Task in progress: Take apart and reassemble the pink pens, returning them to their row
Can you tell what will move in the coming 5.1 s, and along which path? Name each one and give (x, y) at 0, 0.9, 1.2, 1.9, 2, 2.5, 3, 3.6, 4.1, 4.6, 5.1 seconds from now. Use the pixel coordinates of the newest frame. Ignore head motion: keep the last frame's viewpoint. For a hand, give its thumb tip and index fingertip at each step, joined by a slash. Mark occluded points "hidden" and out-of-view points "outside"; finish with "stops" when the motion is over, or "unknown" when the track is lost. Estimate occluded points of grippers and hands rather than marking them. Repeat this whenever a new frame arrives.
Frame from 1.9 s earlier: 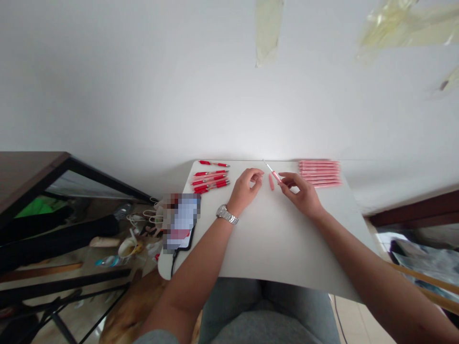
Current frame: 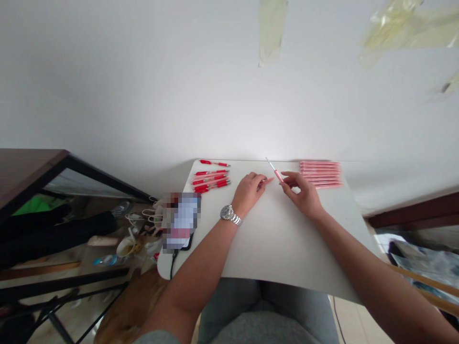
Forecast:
pink pen tip section: (269, 181) (258, 168) (253, 166) (248, 165) (248, 165) (246, 165) (245, 164) (248, 165) (252, 167) (258, 171) (261, 173)
left hand: (265, 185)/(267, 181) (258, 174)/(256, 171) (256, 171)/(253, 169) (253, 168)/(243, 159) (252, 167)/(243, 160) (247, 163)/(245, 162) (247, 163)/(246, 159) (251, 166)/(250, 160) (255, 167)/(254, 166) (262, 173)/(260, 171) (263, 174)/(263, 175)
right hand: (282, 185)/(282, 175) (281, 187)/(281, 175) (281, 187)/(280, 176) (280, 188)/(278, 178) (280, 188)/(278, 179) (279, 190)/(276, 183) stops

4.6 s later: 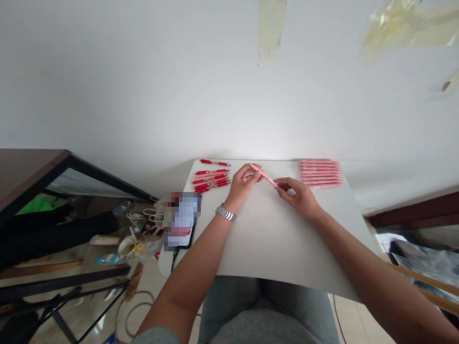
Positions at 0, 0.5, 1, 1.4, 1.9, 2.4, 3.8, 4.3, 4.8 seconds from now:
right hand: (278, 189)/(274, 184) (279, 189)/(275, 183) (279, 188)/(275, 183) (280, 188)/(275, 183) (281, 186)/(274, 182) (278, 187)/(279, 179) (283, 183)/(280, 178) stops

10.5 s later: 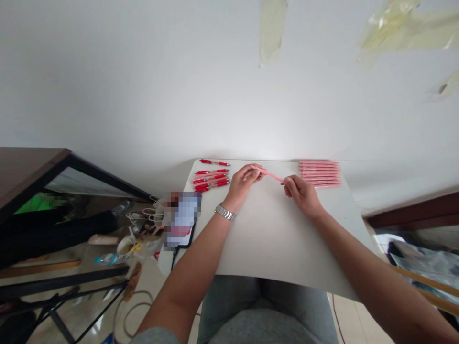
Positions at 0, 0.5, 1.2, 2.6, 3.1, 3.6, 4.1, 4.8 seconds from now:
pink pen barrel with refill: (278, 178) (278, 178) (279, 178) (290, 175) (292, 179) (290, 183) stops
pink pen tip section: (259, 169) (259, 169) (259, 169) (273, 184) (283, 199) (284, 202) (283, 202) (281, 199)
left hand: (260, 170)/(262, 169) (258, 168)/(259, 170) (260, 169)/(261, 171) (272, 182)/(272, 186) (269, 181)/(268, 184) stops
right hand: (287, 180)/(283, 186) (283, 182)/(284, 179) (285, 181)/(285, 183) (298, 172)/(297, 172) (295, 173)/(296, 168) stops

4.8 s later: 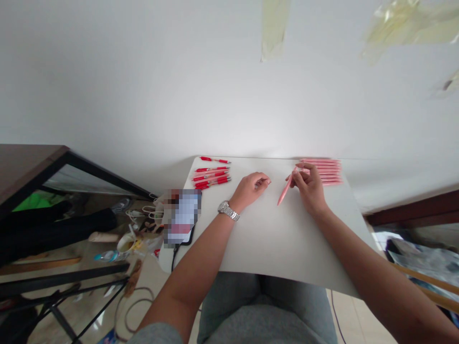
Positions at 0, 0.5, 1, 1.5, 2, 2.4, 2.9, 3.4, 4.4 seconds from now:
pink pen barrel with refill: (290, 180) (290, 180) (291, 181) (292, 181) (284, 178) (289, 183) (304, 187) (328, 181) (324, 181)
pink pen tip section: (281, 197) (282, 198) (285, 200) (288, 201) (280, 176) (277, 179) (288, 184) (312, 184) (311, 183)
right hand: (294, 172)/(298, 167) (295, 172)/(298, 168) (295, 172)/(297, 166) (295, 173)/(297, 169) (284, 183)/(281, 176) (284, 186)/(274, 178) (295, 187)/(290, 186) (323, 180)/(322, 180) (317, 174)/(314, 175)

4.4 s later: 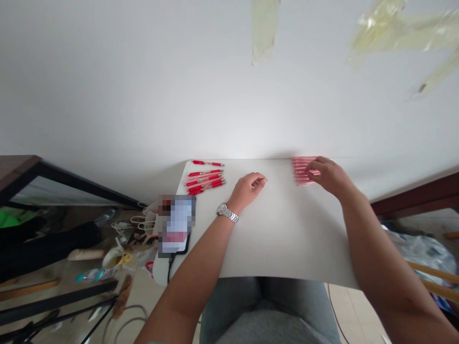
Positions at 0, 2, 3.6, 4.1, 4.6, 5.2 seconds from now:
left hand: (266, 181)/(267, 183) (269, 190)/(272, 184) unknown

